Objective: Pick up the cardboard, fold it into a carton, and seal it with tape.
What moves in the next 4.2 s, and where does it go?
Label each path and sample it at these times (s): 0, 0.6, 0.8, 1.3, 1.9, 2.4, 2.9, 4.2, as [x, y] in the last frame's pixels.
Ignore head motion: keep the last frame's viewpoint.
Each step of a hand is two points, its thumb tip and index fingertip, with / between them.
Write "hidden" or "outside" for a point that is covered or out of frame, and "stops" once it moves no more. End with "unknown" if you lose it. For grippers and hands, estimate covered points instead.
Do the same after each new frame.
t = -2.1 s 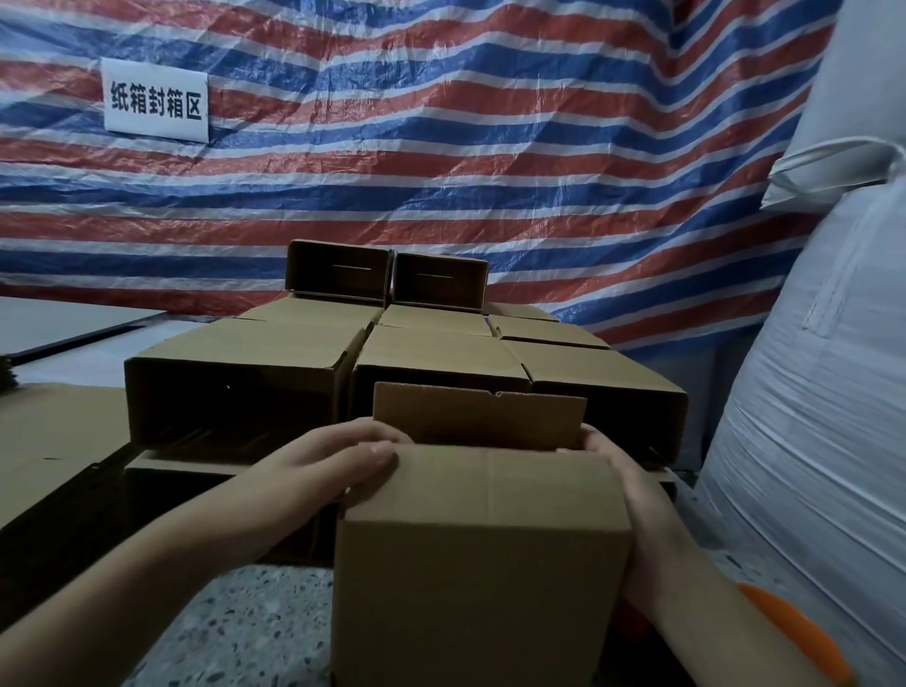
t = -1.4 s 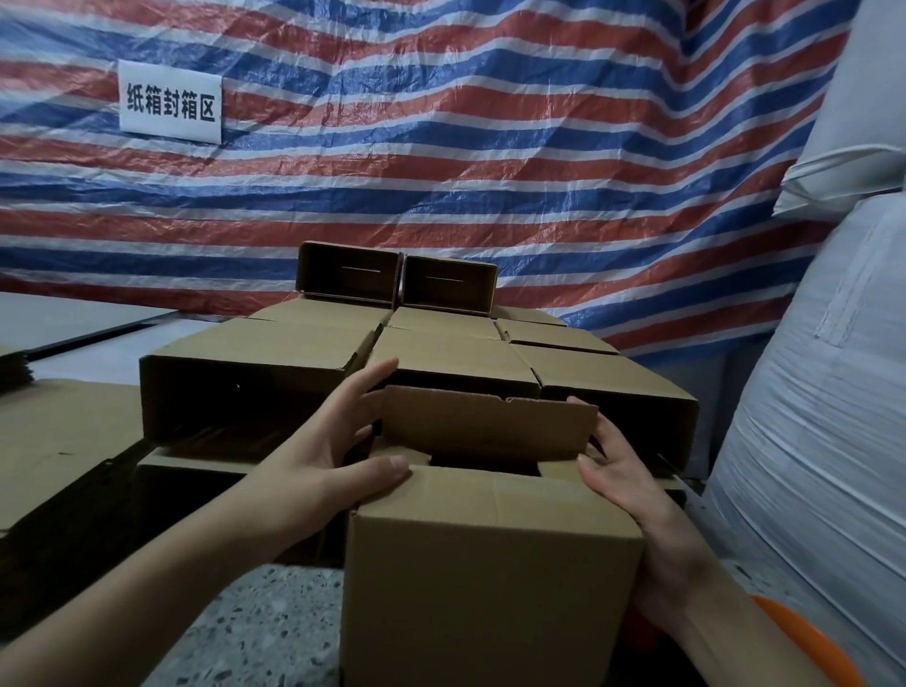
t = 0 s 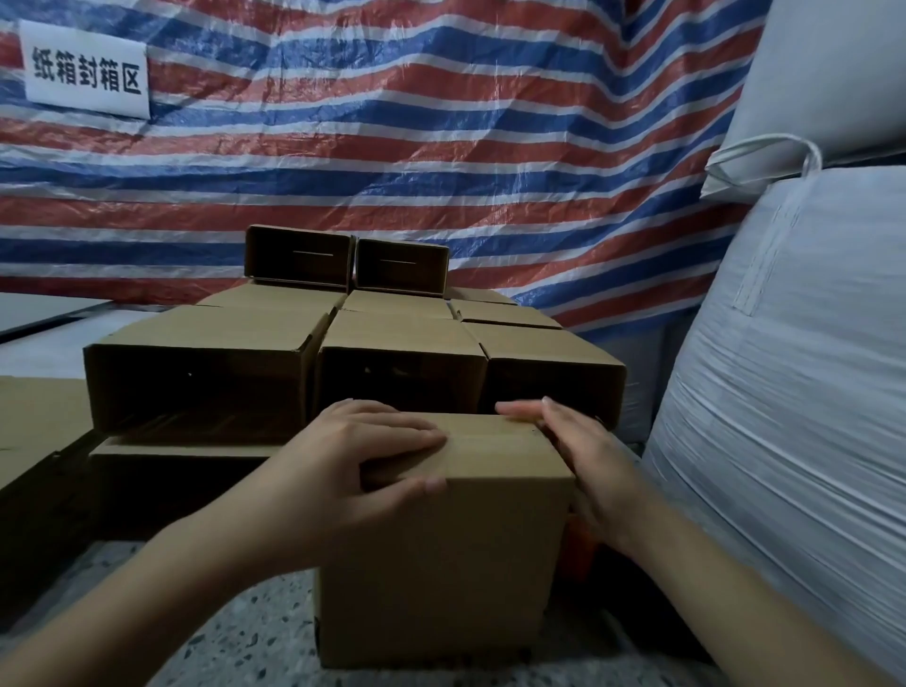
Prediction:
orange and blue tape dispenser: [623, 574] [646, 575] [639, 525] [522, 348] [489, 356] [465, 361] [468, 361] [468, 383]
left hand: [444, 493]/[463, 439] [445, 494]/[462, 436] [443, 493]/[460, 436] [444, 493]/[460, 436] [303, 329]/[344, 368] [355, 336]/[377, 390] [356, 347]/[372, 375] [314, 415]/[312, 461]
right hand: [537, 399]/[496, 413] [588, 576]/[649, 568] [603, 515]/[638, 516] [500, 257]/[501, 311] unknown

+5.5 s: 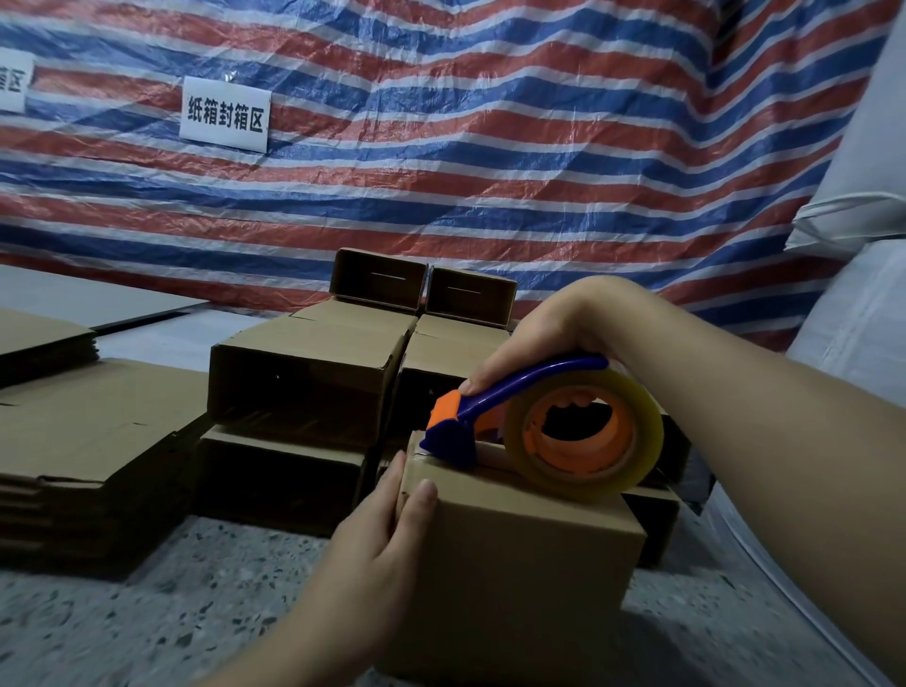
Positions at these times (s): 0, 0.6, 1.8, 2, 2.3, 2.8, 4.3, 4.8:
orange and blue tape dispenser: [552, 424] [581, 428] [724, 472] [726, 472] [741, 474] [758, 502] [751, 646] [751, 646]
left hand: [425, 480]/[410, 419] [446, 486]/[437, 426] [555, 535]/[497, 455] [604, 546]/[549, 444] [594, 543]/[553, 455] [667, 556]/[621, 434] [662, 546]/[641, 457] [665, 539]/[644, 452]
right hand: [465, 389]/[510, 406] [495, 387]/[547, 399] [630, 443]/[679, 448] [633, 443]/[678, 447] [653, 442]/[693, 450] [662, 462]/[705, 479] [624, 478]/[594, 522] [612, 500]/[566, 529]

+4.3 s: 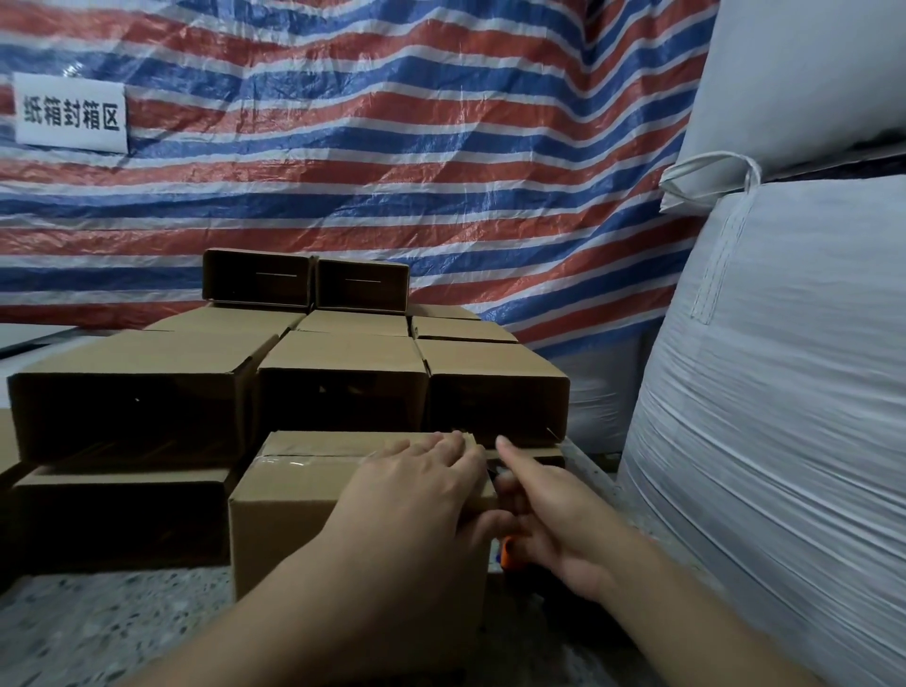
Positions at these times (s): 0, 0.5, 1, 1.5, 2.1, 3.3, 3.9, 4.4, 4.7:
brown cardboard carton: [361, 555] [362, 553] [365, 555] [371, 557] [354, 617] [347, 636] [465, 227] [483, 250] [469, 261]
left hand: [513, 502]/[498, 420] [514, 495]/[499, 414] [502, 450]/[483, 398] [204, 436]/[215, 530] [200, 515]/[248, 556] [184, 559]/[225, 593] [368, 100]/[375, 162] [439, 235]/[439, 208] [438, 258]/[433, 243]
right hand: [492, 443]/[471, 491] [485, 466]/[441, 504] [486, 499]/[452, 527] [474, 485]/[490, 436] [448, 470]/[463, 513] [457, 563]/[426, 570] [552, 184]/[527, 210] [527, 230]/[511, 233] [502, 247]/[493, 246]

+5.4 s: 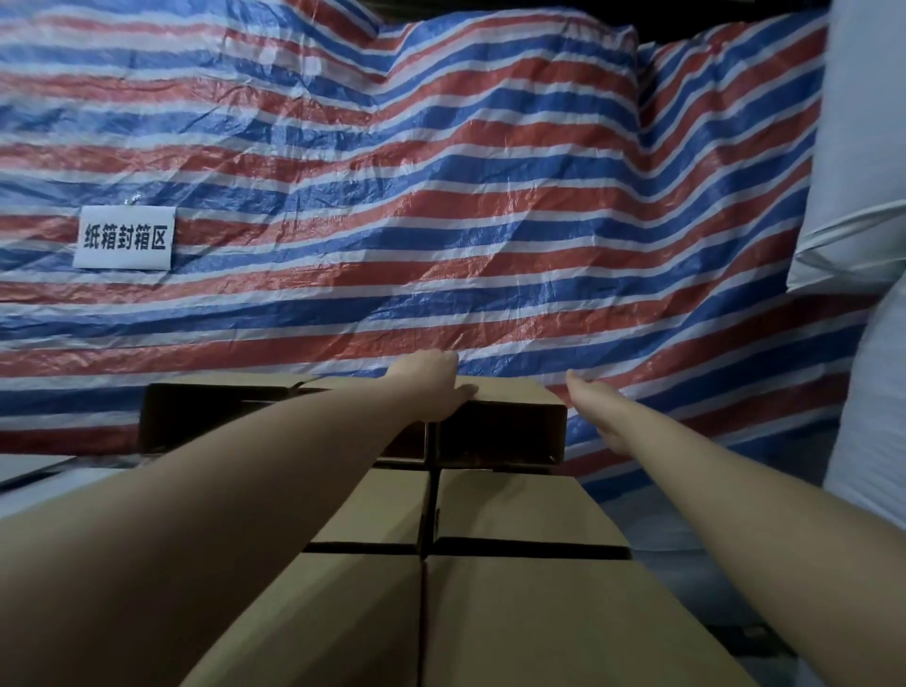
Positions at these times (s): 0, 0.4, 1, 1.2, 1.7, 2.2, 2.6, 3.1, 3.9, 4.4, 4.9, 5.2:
brown cardboard carton: [498, 422] [475, 460] stops
left hand: [478, 379]/[445, 376] [419, 302]/[391, 338] unknown
right hand: [566, 368]/[581, 390] [566, 307]/[578, 326] outside/[18, 509] outside unknown

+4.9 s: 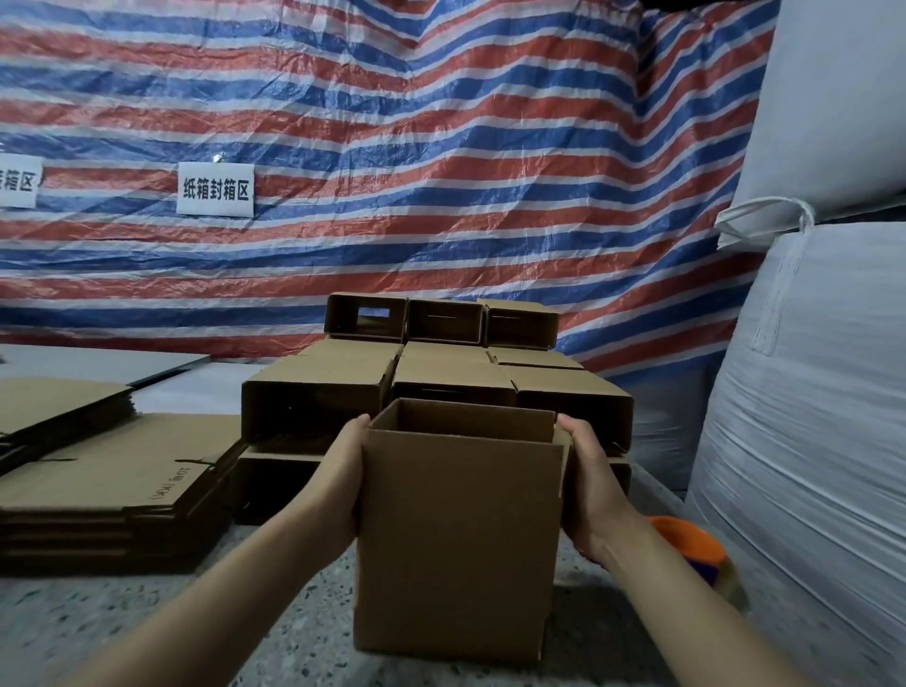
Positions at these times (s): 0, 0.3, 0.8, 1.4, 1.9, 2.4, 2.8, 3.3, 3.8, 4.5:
orange and blue tape dispenser: [688, 555] [688, 555] [688, 555] [688, 555] [688, 555] [688, 555] [688, 555] [688, 555] [688, 555] [631, 481]
brown cardboard carton: [460, 530] [475, 537] [475, 536] [475, 539] [472, 541] [473, 545] [473, 555] stops
left hand: [372, 414]/[415, 444] [403, 422]/[437, 451] [411, 446]/[404, 428] [374, 429]/[424, 454] [400, 443]/[422, 447] [400, 451]/[383, 401] [395, 451]/[409, 438] [403, 450]/[416, 447] [503, 483]/[497, 448] [485, 470]/[495, 445]
right hand: [557, 407]/[509, 448] [577, 417]/[518, 447] [576, 429]/[517, 451] [535, 447]/[518, 455] [581, 427]/[517, 461] [536, 464]/[551, 412] [549, 460]/[526, 441] [536, 457]/[532, 471] [586, 459]/[604, 478] [607, 442]/[649, 487]

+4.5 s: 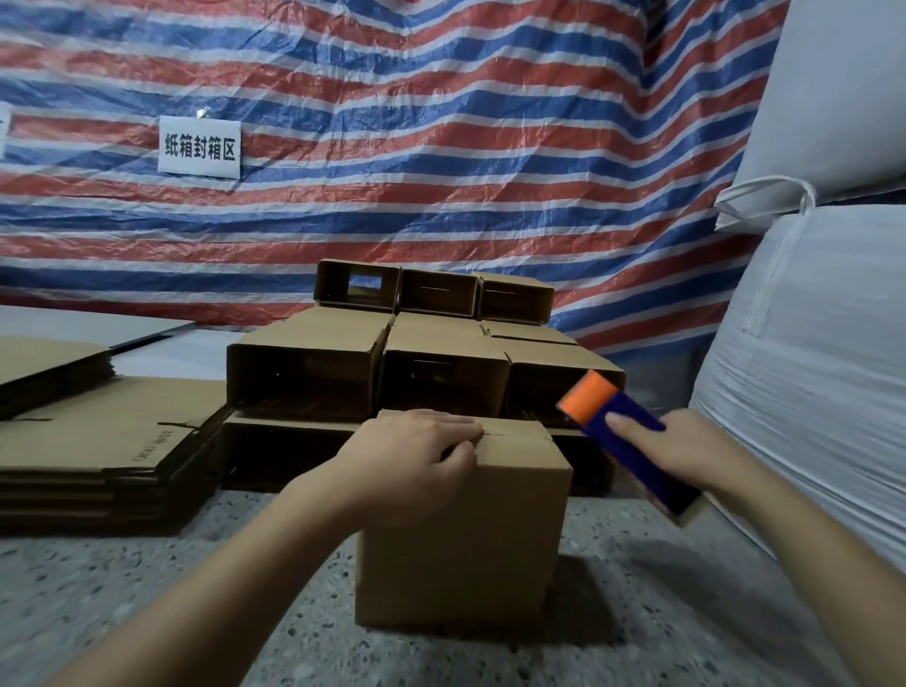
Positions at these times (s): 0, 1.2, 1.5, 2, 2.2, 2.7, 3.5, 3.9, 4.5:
orange and blue tape dispenser: [633, 446] [487, 343] [487, 346] [477, 360] [454, 370] [398, 378] [433, 385] [443, 384] [465, 385]
left hand: [478, 438]/[489, 413] [435, 353]/[450, 368] [413, 362]/[430, 372] [359, 367]/[368, 380] [350, 397]/[353, 418] [366, 416]/[354, 450] [372, 416]/[371, 394] [408, 429]/[387, 405] [411, 436]/[407, 398]
right hand: [600, 414]/[639, 460] [490, 309]/[499, 351] [482, 315]/[504, 357] [472, 338]/[512, 353] [446, 351]/[495, 363] [438, 362]/[485, 370] [435, 361]/[477, 368] [437, 361]/[477, 370] [440, 362]/[488, 373]

